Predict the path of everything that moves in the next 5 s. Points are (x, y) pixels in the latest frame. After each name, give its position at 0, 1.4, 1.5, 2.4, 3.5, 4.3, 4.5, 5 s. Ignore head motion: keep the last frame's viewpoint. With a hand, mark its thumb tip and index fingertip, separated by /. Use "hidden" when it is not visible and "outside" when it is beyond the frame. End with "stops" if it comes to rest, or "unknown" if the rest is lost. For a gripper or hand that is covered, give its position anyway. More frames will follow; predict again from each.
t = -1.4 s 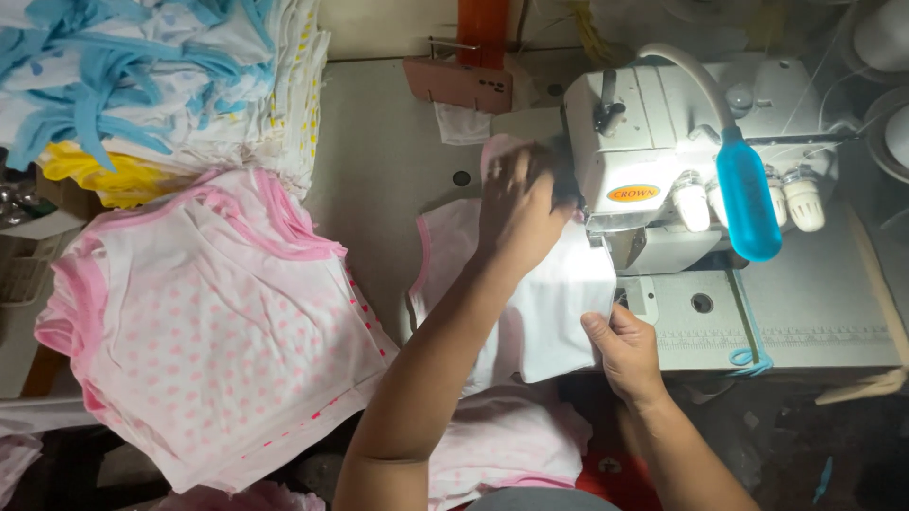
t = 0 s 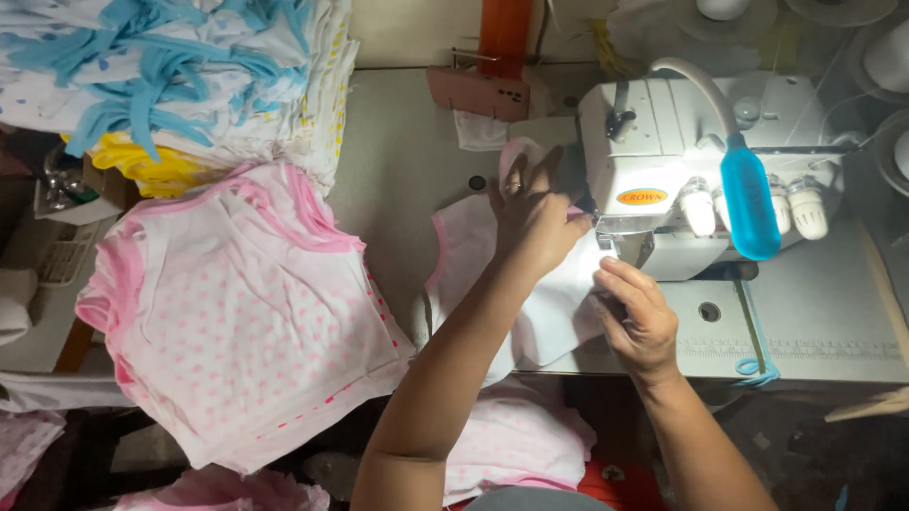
left hand: (589, 220)/(576, 203) (594, 217)/(572, 183) (600, 215)/(583, 195) (555, 212)/(551, 197) (588, 217)/(574, 216) (571, 207)/(580, 144) (589, 230)/(593, 220) (575, 185)/(582, 177)

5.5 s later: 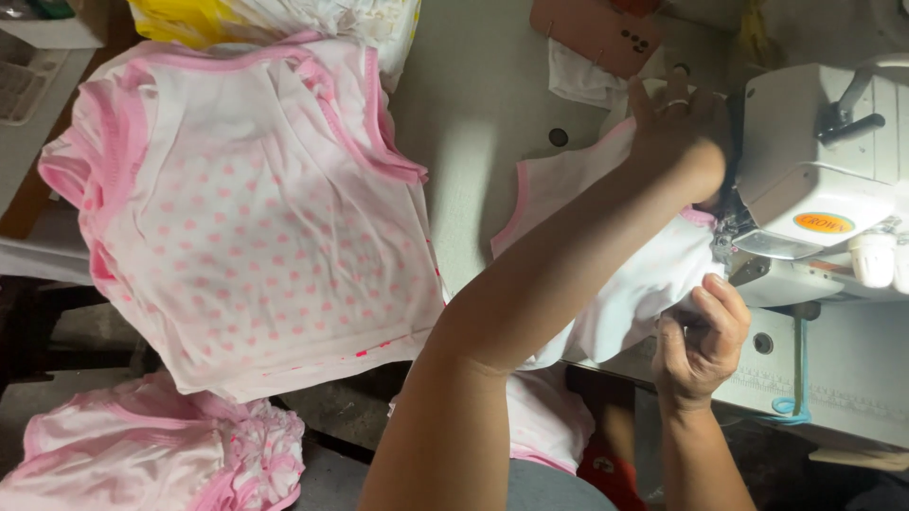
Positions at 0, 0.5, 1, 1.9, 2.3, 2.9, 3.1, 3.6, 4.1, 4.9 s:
white baby vest with pink dots and trim: (608, 258) (611, 267) (612, 257) (617, 264) (619, 252) (625, 254) (623, 249) (618, 248) (623, 242) (623, 235)
left hand: (703, 181)/(723, 94) (708, 209)/(719, 212) (696, 165)/(695, 169) (694, 221)/(685, 224) (709, 215)/(694, 152) (698, 199)/(696, 193) (692, 202)/(715, 144) (697, 201)/(691, 194) (704, 232)/(703, 212) (683, 235)/(706, 227)
right hand: (675, 313)/(698, 296) (681, 315)/(700, 296) (678, 313)/(700, 296) (702, 310)/(705, 294) (700, 312)/(705, 298) (713, 303)/(713, 293) (708, 306)/(712, 293) (707, 306)/(714, 293) (712, 306)/(709, 297) (732, 259)/(735, 285)

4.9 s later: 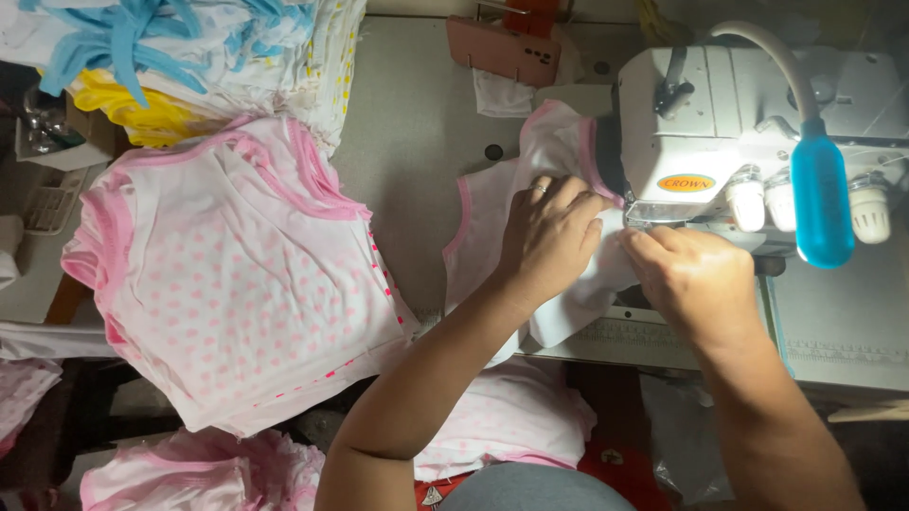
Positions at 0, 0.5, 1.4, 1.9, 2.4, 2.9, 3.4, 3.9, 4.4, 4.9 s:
white baby vest with pink dots and trim: (537, 230) (541, 238) (562, 269) (554, 261) (558, 262) (556, 250) (557, 155) (546, 161) (537, 298) (571, 305)
left hand: (590, 220)/(607, 208) (583, 227)/(609, 216) (625, 391)/(625, 388) (619, 396)/(610, 397) (623, 402)/(609, 404) (615, 334)/(620, 315) (572, 155)/(574, 147) (483, 152)/(472, 143) (532, 249)/(525, 249) (601, 246)/(622, 218)
right hand: (636, 233)/(643, 256) (666, 269)/(656, 265) (683, 348)/(633, 335) (631, 357)/(618, 359) (627, 392)/(644, 338) (618, 393)/(620, 377) (628, 266)/(624, 255) (637, 310)/(650, 285) (615, 306)/(596, 289) (637, 332)/(660, 297)

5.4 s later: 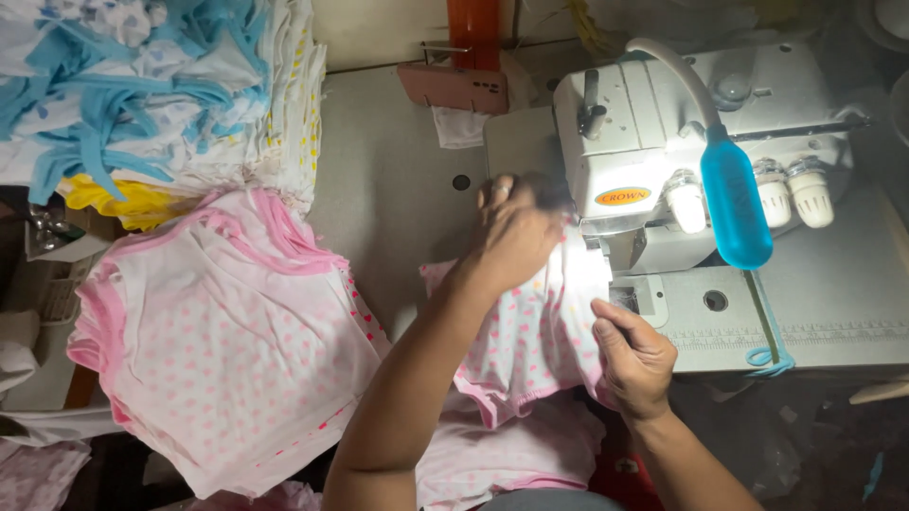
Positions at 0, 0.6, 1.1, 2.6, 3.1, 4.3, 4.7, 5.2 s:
white baby vest with pink dots and trim: (533, 319) (541, 322) (569, 406) (518, 431) stops
white baby vest with pink dots and trim: (234, 341) (234, 341) (234, 341) (234, 351) (168, 400) (490, 314) (503, 310) (516, 312)
left hand: (563, 219)/(557, 231) (508, 268)/(502, 247) (477, 381)/(485, 344) (249, 352)/(243, 347) (214, 355)/(204, 351) (583, 264)/(563, 254) (582, 266)/(566, 239) (587, 263)/(580, 261)
right hand: (600, 323)/(603, 307) (608, 318)/(606, 316) (647, 425)/(638, 402) (320, 288)/(325, 269) (271, 307)/(271, 302) (590, 364)/(586, 361) (576, 303)/(586, 321) (593, 335)/(584, 344)

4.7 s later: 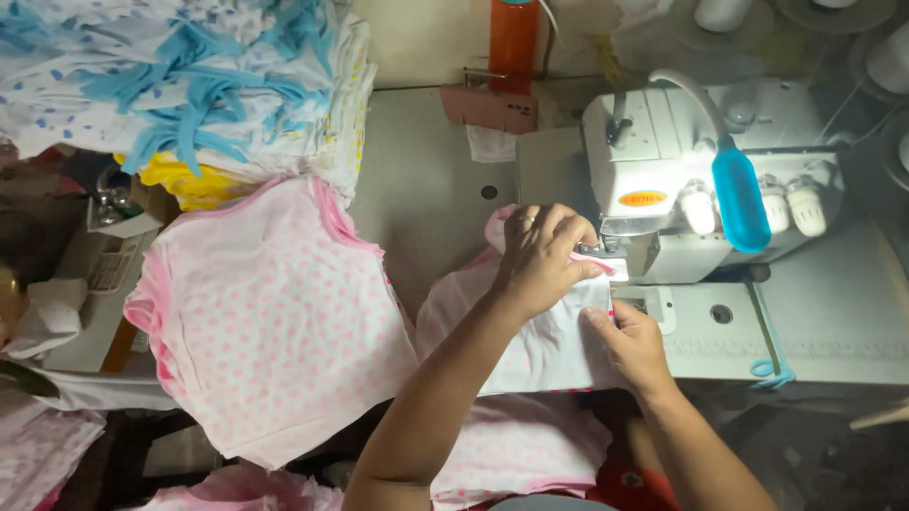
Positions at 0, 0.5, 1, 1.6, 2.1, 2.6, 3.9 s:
white baby vest with pink dots and trim: (523, 309) (534, 309) (541, 288) (531, 284) (531, 281) stops
left hand: (597, 274)/(585, 247) (603, 271)/(597, 267) (594, 232)/(581, 235) (588, 214)/(575, 183) (567, 210)/(569, 192) (595, 245)/(587, 244) (589, 315)/(602, 315)
right hand: (589, 311)/(598, 329) (604, 343)/(595, 351) (605, 307)/(595, 306) (600, 322)/(593, 317) (602, 326)/(595, 322) (632, 306)/(631, 296) (604, 321)/(620, 309)

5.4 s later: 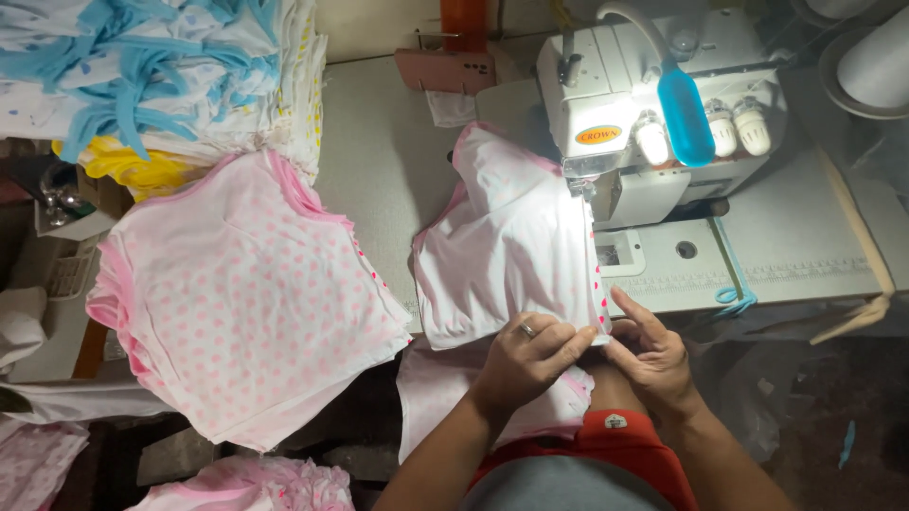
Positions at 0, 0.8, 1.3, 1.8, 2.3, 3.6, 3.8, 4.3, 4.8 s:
white baby vest with pink dots and trim: (511, 244) (499, 193) (492, 151) (520, 291) (501, 273) (488, 255) (611, 273) (534, 339) (460, 405)
left hand: (575, 331)/(590, 328) (539, 185)/(544, 167) (427, 157)/(417, 142) (430, 273)/(450, 260) (538, 223)/(555, 199) (485, 199)/(482, 161) (584, 253)/(584, 224) (422, 342)/(436, 310) (338, 268)/(352, 238)
right hand: (603, 344)/(613, 291) (585, 271)/(582, 257) (601, 265)/(596, 242) (604, 275)/(587, 271) (577, 287)/(577, 286) (548, 297)/(539, 297) (691, 228)/(698, 229) (623, 338)/(629, 334) (488, 379)/(486, 374)

